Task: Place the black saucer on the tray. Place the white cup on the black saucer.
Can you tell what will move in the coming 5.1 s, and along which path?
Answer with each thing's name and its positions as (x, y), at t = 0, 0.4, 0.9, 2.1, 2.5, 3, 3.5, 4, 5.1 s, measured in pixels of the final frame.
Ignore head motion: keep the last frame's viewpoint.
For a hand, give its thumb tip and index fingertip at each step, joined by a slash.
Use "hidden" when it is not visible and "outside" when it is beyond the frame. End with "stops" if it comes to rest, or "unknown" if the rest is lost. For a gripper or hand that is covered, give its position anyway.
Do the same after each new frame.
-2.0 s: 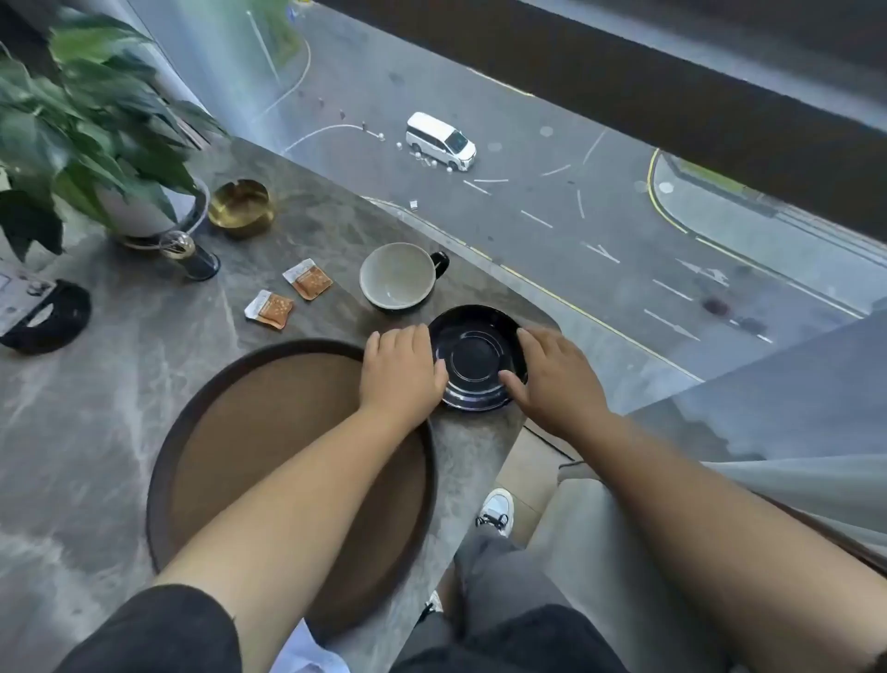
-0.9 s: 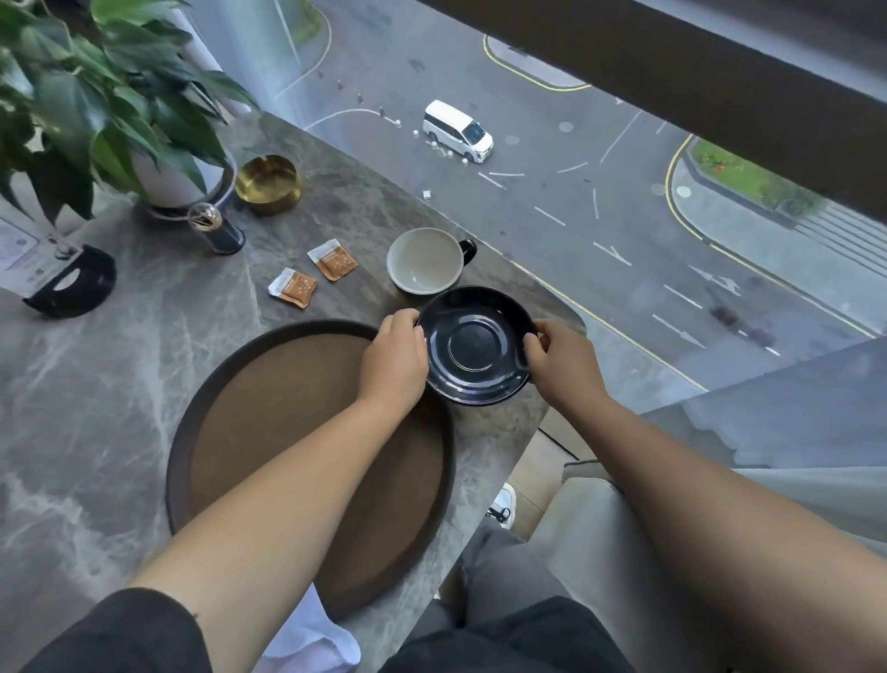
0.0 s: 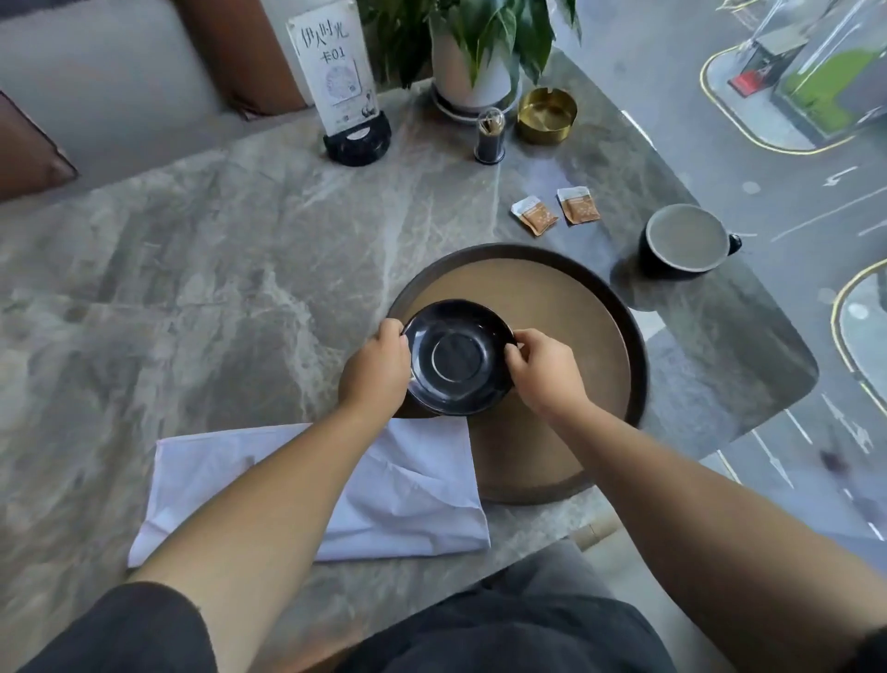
black saucer: (456, 357) (434, 359) (434, 361) (431, 383) stops
cup, white inside and black outside: (685, 243) (685, 243) (685, 243) (685, 243) (684, 240) (682, 239) (633, 254) (466, 319) (427, 352)
left hand: (395, 335)/(393, 337) (375, 342)/(367, 348) (377, 347)/(368, 349) (658, 281)/(633, 244) (661, 273)/(640, 222) (666, 268)/(653, 218) (615, 291)/(601, 230) (449, 361)/(431, 300) (411, 390)/(393, 336)
right hand: (513, 344)/(506, 341) (488, 342)/(482, 339) (485, 342)/(487, 341) (702, 286)/(723, 265) (691, 280)/(729, 225) (687, 280)/(712, 231) (637, 305)/(666, 241) (482, 369)/(501, 299) (445, 396)/(466, 330)

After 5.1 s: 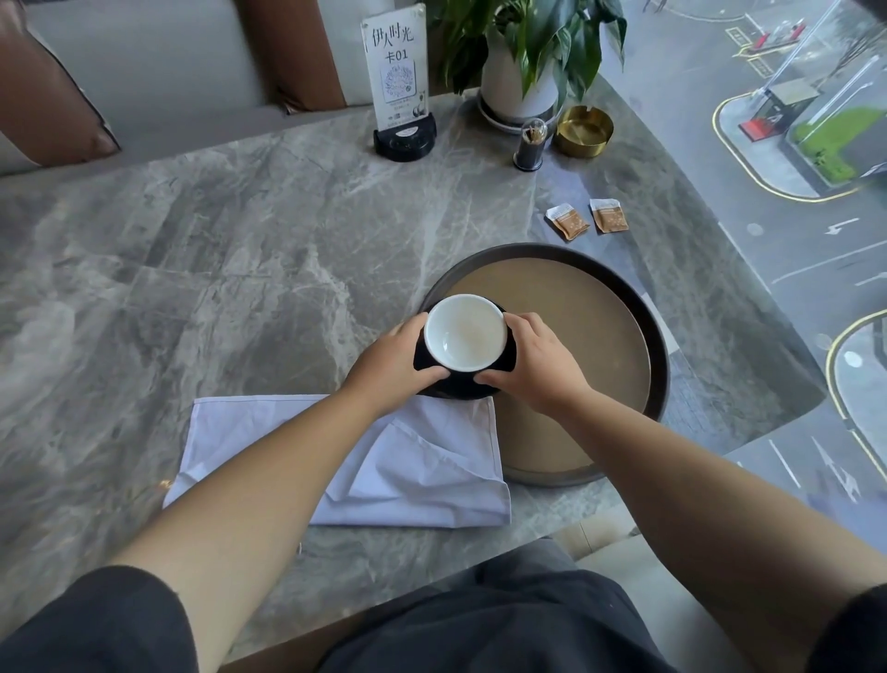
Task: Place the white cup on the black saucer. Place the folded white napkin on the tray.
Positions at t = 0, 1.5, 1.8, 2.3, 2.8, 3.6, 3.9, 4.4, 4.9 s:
white cloth napkin: (367, 462) (341, 465) (330, 466) (300, 544) (338, 506) (348, 493) (344, 493) (349, 492) (339, 497)
left hand: (447, 369)/(433, 317) (311, 491)/(290, 427) (237, 491)/(256, 470) (81, 651)/(107, 645) (176, 444)/(171, 451) (201, 426)/(199, 404) (207, 456)/(206, 417) (309, 509)/(318, 459) (288, 522)/(287, 458)
right hand: (477, 377)/(500, 319) (398, 443)/(359, 417) (406, 457)/(408, 458) (507, 653)/(503, 665) (496, 442)/(529, 461) (521, 434)/(528, 454) (500, 496)/(510, 519) (481, 483)/(484, 493) (465, 453)/(469, 475)

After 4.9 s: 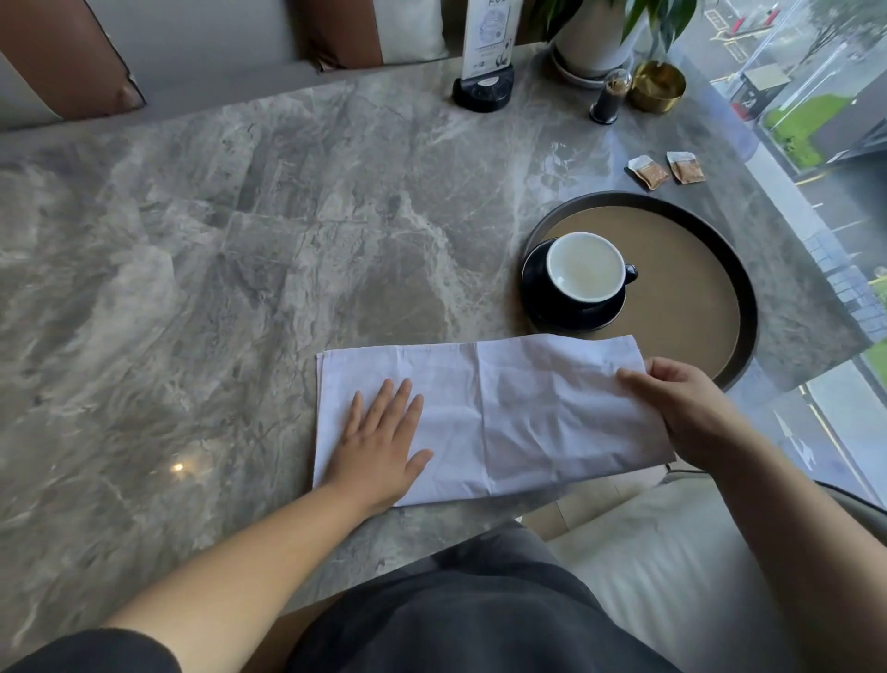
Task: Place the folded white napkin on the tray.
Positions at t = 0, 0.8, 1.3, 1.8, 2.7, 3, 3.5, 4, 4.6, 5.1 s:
white cloth napkin: (482, 419) (381, 439) (382, 420) (394, 425) (423, 402) (423, 402) (422, 401) (424, 405) (421, 369) (414, 369)
left hand: (428, 446)/(413, 391) (318, 513)/(305, 476) (267, 499)/(269, 459) (373, 475)/(363, 419) (397, 503)/(377, 452) (401, 498)/(384, 433) (363, 499)/(372, 480) (358, 501)/(369, 489) (334, 355)/(332, 363) (364, 376)/(361, 339)
right hand: (617, 369)/(625, 387) (326, 404)/(352, 410) (303, 416)/(337, 427) (450, 396)/(436, 372) (490, 474)/(494, 440) (475, 472)/(477, 423) (491, 452)/(492, 450) (507, 435)/(494, 432) (469, 314)/(466, 301) (443, 347)/(448, 315)

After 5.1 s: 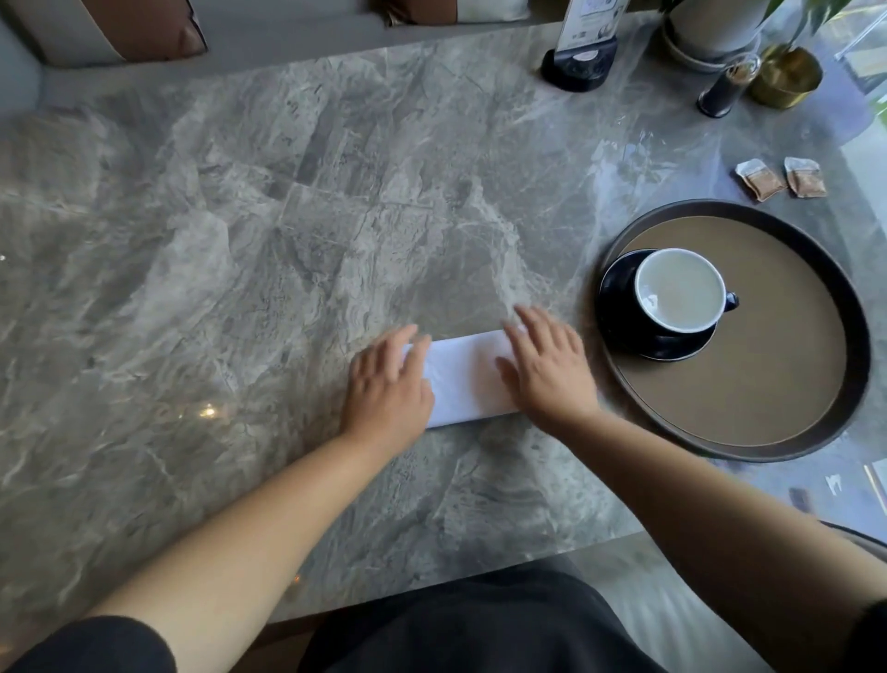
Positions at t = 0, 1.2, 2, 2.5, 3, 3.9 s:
white cloth napkin: (468, 377) (480, 376) (500, 377) (465, 389) (463, 377) (455, 394)
left hand: (417, 381)/(418, 341) (456, 399)/(437, 343) (493, 407)/(483, 351) (434, 415)/(426, 365) (371, 407)/(385, 371) (422, 385)/(441, 347)
right hand: (504, 359)/(513, 324) (525, 349)/(524, 360) (553, 344)/(555, 344) (473, 353)/(495, 350) (418, 372)/(443, 381) (454, 477)/(459, 436)

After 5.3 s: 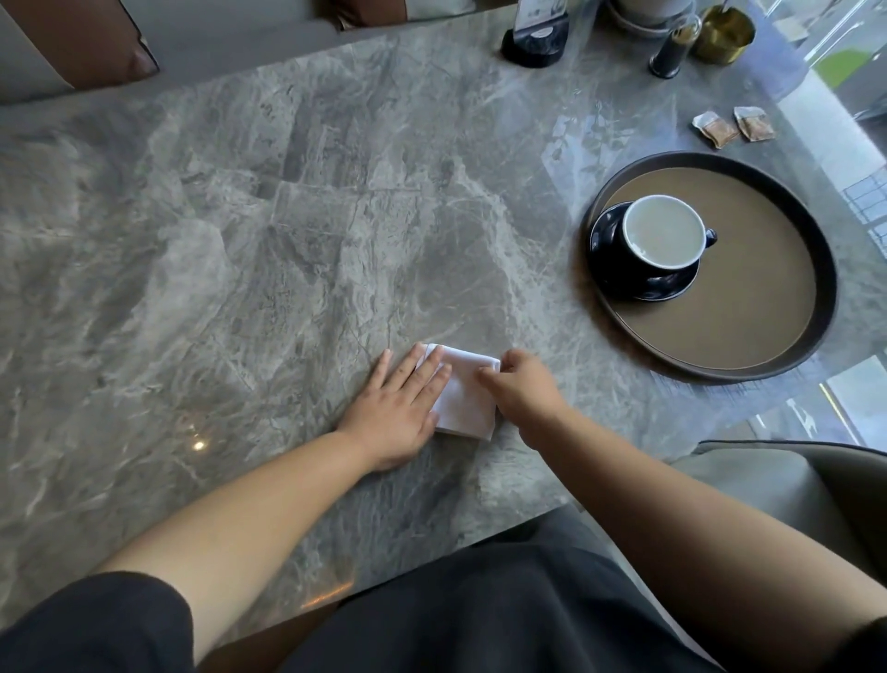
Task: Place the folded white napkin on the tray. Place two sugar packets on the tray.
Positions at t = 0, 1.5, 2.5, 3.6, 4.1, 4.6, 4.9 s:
white cloth napkin: (462, 391) (765, 304) (747, 305) (782, 300) (790, 294) stops
orange and white sugar packet: (754, 123) (754, 123) (754, 123) (754, 123) (754, 123) (752, 124) (746, 103)
left hand: (435, 409)/(441, 361) (745, 280)/(732, 281) (725, 287)/(697, 276) (786, 258)/(769, 256) (779, 229)/(744, 192) (759, 237)/(723, 209) (755, 240)/(721, 210)
right hand: (482, 368)/(490, 375) (805, 299)/(803, 303) (781, 299)/(817, 298) (807, 279)/(826, 283) (832, 145)/(822, 157) (756, 131)/(770, 123) (742, 103)/(744, 105)

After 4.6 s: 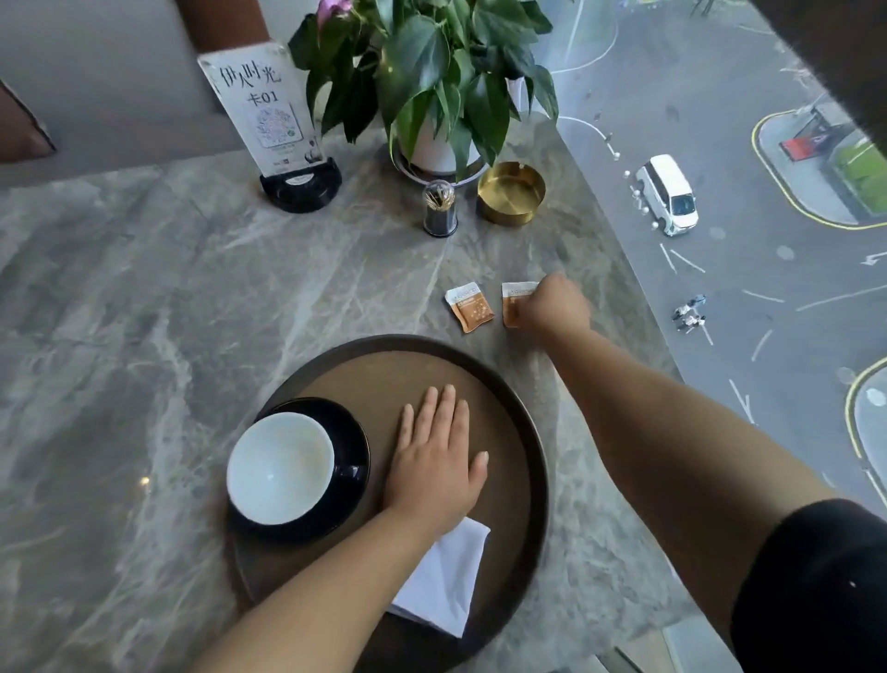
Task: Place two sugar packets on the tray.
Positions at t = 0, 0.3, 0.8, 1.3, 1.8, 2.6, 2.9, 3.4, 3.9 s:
orange and white sugar packet: (518, 304) (488, 288) (472, 305) (473, 314) (470, 308) (476, 459) (464, 459) (464, 456) (459, 469)
orange and white sugar packet: (468, 307) (468, 307) (468, 307) (460, 309) (465, 308) (474, 460) (464, 457) (464, 455) (460, 465)
left hand: (479, 456)/(457, 407) (477, 458)/(455, 408) (477, 457)/(456, 409) (477, 457)/(456, 409) (476, 455)/(458, 407) (459, 449)/(460, 445) (442, 442)/(445, 438) (440, 432)/(439, 444) (437, 470)/(438, 464)
right hand: (524, 312)/(538, 306) (481, 288)/(490, 288) (472, 302)/(481, 287) (481, 300)/(477, 291) (481, 296)/(484, 299) (484, 447)/(488, 453) (487, 458)/(481, 467) (487, 453)/(487, 461) (508, 468)/(514, 484)

